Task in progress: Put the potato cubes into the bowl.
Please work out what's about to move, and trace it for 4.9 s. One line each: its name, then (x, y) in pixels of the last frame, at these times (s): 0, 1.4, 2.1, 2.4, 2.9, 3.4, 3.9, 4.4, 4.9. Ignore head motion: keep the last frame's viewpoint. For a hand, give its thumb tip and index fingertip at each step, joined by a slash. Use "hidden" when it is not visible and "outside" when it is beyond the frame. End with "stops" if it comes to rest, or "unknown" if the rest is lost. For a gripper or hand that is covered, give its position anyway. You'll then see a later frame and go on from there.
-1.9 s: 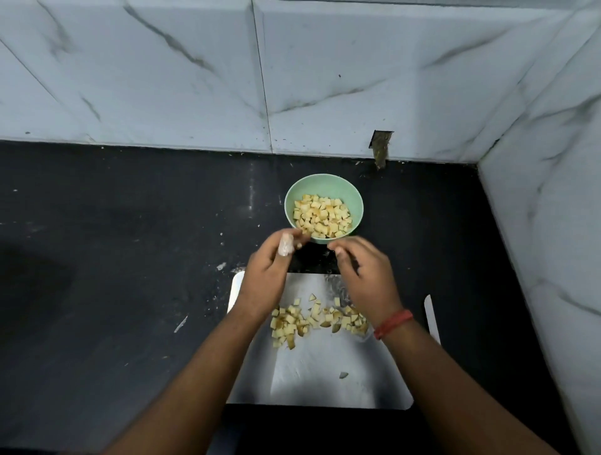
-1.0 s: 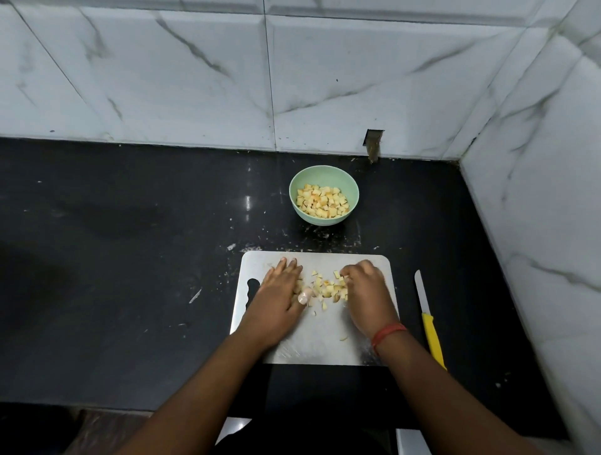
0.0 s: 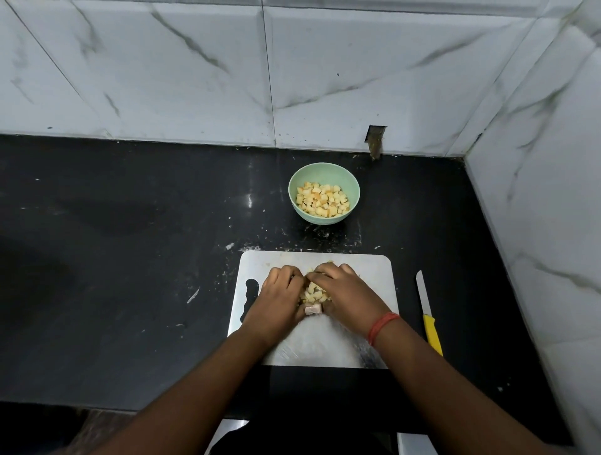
diced potato cubes: (316, 293) (316, 291) (330, 187) (297, 298) (297, 298) (297, 298) (309, 295) (305, 295) (303, 297)
left hand: (309, 305)/(303, 282) (315, 276)/(301, 286) (329, 153)/(326, 179) (320, 148)/(322, 174) (259, 203)/(276, 214) (255, 249)/(276, 256) (292, 312)/(290, 278) (296, 305)/(299, 273) (298, 304)/(294, 292)
right hand: (325, 301)/(306, 272) (318, 287)/(314, 279) (333, 189)/(326, 188) (343, 183)/(331, 181) (280, 275)/(274, 275) (323, 264)/(322, 255) (324, 315)/(335, 282) (311, 304)/(300, 274) (312, 301)/(302, 287)

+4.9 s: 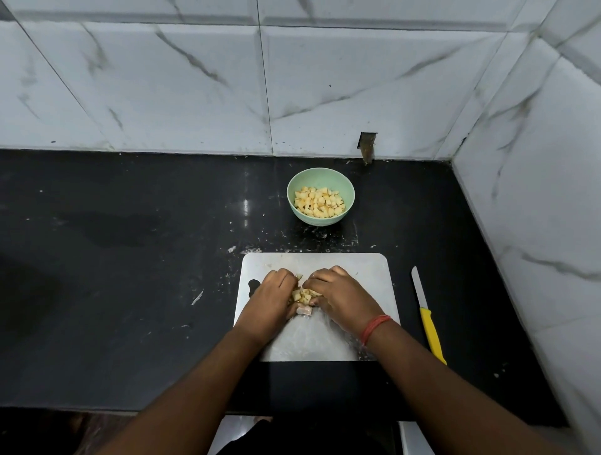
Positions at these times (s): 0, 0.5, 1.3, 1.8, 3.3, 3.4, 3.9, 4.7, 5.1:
diced potato cubes: (304, 296) (303, 294) (326, 193) (302, 296) stops
left hand: (300, 302)/(295, 290) (298, 297)/(295, 292) (327, 180)/(316, 185) (302, 162)/(313, 177) (281, 237)/(288, 245) (286, 235)/(292, 245) (281, 246)/(286, 255) (279, 307)/(282, 294) (281, 314)/(283, 281)
right hand: (313, 298)/(303, 286) (316, 294)/(304, 286) (332, 190)/(330, 186) (331, 193)/(324, 187) (326, 216)/(325, 205) (325, 207)/(321, 195) (335, 220)/(328, 207) (337, 277)/(319, 255) (309, 301)/(307, 265)

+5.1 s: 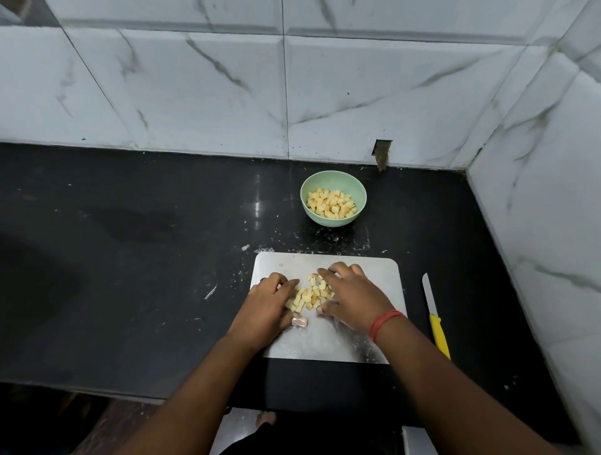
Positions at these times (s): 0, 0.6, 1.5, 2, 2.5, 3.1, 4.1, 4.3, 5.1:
diced potato cubes: (311, 294) (308, 299) (337, 198) (314, 300) (314, 300) (313, 299) (315, 289) (319, 288) (313, 287)
left hand: (291, 313)/(294, 281) (297, 302)/(296, 293) (325, 199)/(326, 200) (298, 224)/(303, 224) (275, 227)/(290, 235) (311, 289)/(309, 275) (308, 306)/(297, 290) (298, 300)/(298, 292) (317, 219)/(314, 224)
right hand: (319, 302)/(318, 266) (325, 296)/(311, 289) (341, 195)/(336, 184) (346, 203)/(339, 196) (303, 259)/(295, 252) (322, 284)/(309, 278) (324, 283)/(320, 280) (331, 278)/(328, 275) (339, 199)/(330, 198)

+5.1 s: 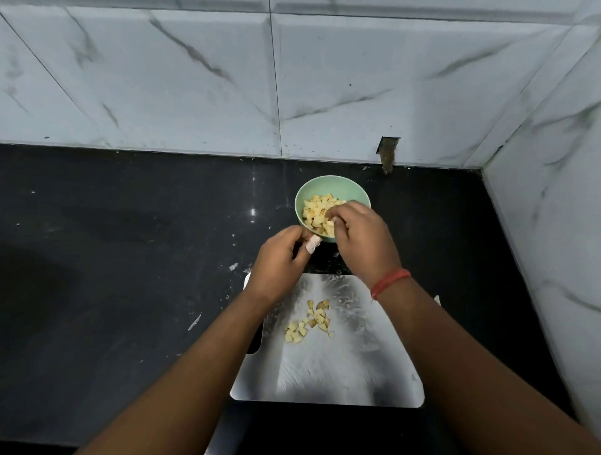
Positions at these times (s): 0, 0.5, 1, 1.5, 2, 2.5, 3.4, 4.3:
diced potato cubes: (310, 321) (298, 330) (305, 333) (307, 333) (303, 329) (343, 277) (310, 324) (322, 322)
left hand: (314, 240)/(311, 245) (288, 306)/(285, 309) (277, 317)/(261, 331) (296, 342)/(291, 317) (295, 336)/(287, 331) (299, 296)/(297, 299) (307, 312)/(299, 302) (297, 325)/(306, 318)
right hand: (340, 217)/(329, 214) (312, 312)/(305, 309) (304, 340)/(298, 321) (316, 337)/(298, 309) (322, 327)/(312, 328) (340, 271)/(336, 267) (315, 306)/(305, 296) (323, 338)/(316, 303)

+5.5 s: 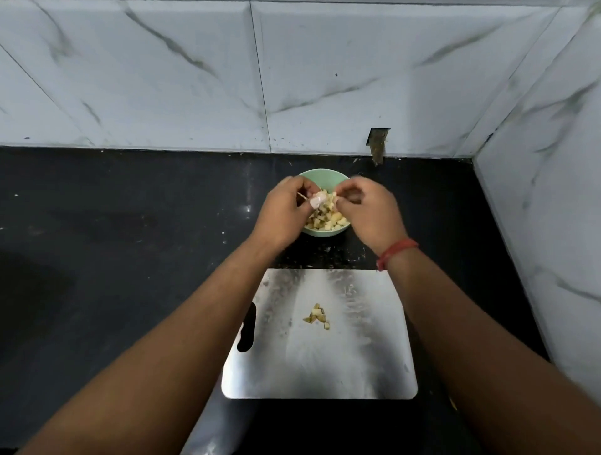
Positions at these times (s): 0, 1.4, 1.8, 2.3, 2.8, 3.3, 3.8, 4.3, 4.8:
diced potato cubes: (327, 200) (315, 327) (335, 279) (320, 324) (319, 328) (325, 327) (334, 198) (324, 324) (329, 323)
left hand: (318, 201)/(316, 196) (301, 301)/(299, 288) (302, 275)/(298, 262) (298, 246)/(297, 239) (296, 288)/(297, 282) (302, 293)/(303, 286) (305, 225)/(299, 207) (315, 302)/(308, 290) (319, 326)/(314, 319)
right hand: (340, 204)/(334, 195) (321, 329)/(314, 330) (329, 280)/(324, 275) (341, 232)/(325, 228) (328, 332)/(314, 327) (328, 327)/(321, 327) (334, 198)/(330, 194) (345, 271)/(328, 267) (339, 316)/(333, 319)

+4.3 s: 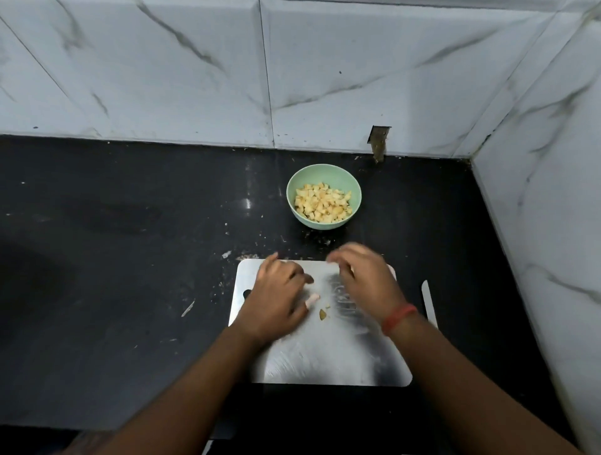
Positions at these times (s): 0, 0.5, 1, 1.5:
diced potato cubes: (323, 313) (327, 312) (352, 271) (335, 194)
left hand: (314, 291)/(308, 280) (318, 317)/(313, 309) (319, 308)/(319, 303) (312, 211)/(314, 200)
right hand: (344, 262)/(328, 258) (338, 306)/(332, 309) (346, 274)/(349, 266) (348, 189)/(342, 182)

